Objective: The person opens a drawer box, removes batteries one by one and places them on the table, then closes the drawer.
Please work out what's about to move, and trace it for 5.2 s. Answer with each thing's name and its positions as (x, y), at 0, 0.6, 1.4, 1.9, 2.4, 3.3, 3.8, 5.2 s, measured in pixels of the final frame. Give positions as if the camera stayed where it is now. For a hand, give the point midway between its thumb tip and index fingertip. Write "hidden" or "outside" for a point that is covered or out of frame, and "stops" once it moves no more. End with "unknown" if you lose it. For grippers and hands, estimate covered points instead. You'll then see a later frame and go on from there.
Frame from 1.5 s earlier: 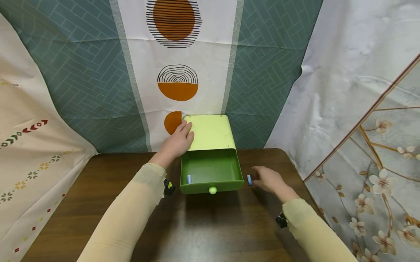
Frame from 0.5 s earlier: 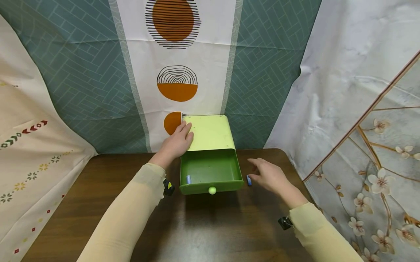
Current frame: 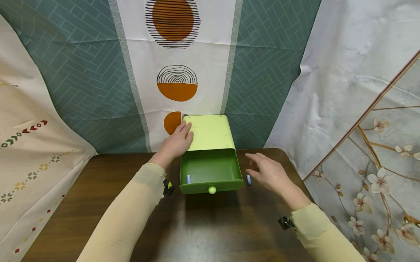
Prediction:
right hand: (245, 163) (237, 161) (216, 166) (205, 167) (198, 171) (191, 177) (190, 179) (187, 181)

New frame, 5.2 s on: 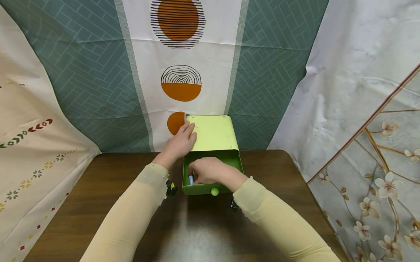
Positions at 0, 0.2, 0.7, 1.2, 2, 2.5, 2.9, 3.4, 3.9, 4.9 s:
blue battery: (191, 180) (191, 179) (191, 178) (191, 177) (197, 174) (203, 170) (211, 165) (221, 162) (237, 158) (258, 161)
right hand: (190, 181) (190, 180) (189, 179) (189, 179) (194, 177) (201, 172) (208, 167) (219, 163) (235, 159) (255, 162)

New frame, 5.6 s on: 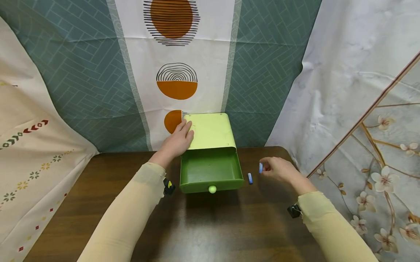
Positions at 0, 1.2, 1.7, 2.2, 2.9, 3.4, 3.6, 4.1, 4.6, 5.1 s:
blue battery: (261, 168) (260, 176) (258, 176) stops
right hand: (260, 167) (258, 177) (256, 178) (255, 178) (254, 177) (254, 173) (254, 169) (252, 168) (248, 170) (241, 175)

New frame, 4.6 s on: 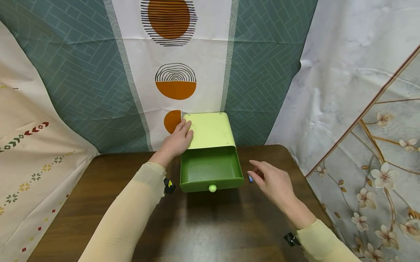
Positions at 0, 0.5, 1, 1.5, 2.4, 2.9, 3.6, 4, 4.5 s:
green drawer with round knob: (211, 171) (211, 171) (211, 171) (211, 171) (211, 171) (211, 169) (211, 164) (210, 160) (209, 155)
right hand: (247, 168) (240, 174) (228, 186) (217, 193) (210, 191) (210, 187) (209, 176) (209, 170) (208, 163)

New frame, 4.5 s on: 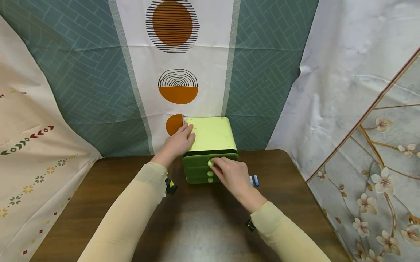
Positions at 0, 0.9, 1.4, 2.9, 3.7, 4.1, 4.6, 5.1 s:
right hand: (209, 166) (208, 160) (208, 160) (209, 172) (208, 174) stops

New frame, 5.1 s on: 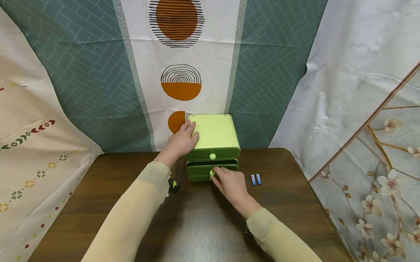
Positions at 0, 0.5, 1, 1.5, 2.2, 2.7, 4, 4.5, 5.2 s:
green drawer with round knob: (211, 170) (211, 171) (212, 173) (212, 175) (213, 178) (214, 180) stops
right hand: (210, 175) (210, 179) (211, 183) (210, 187) (211, 193) (212, 197) (213, 203) (212, 203) (212, 188)

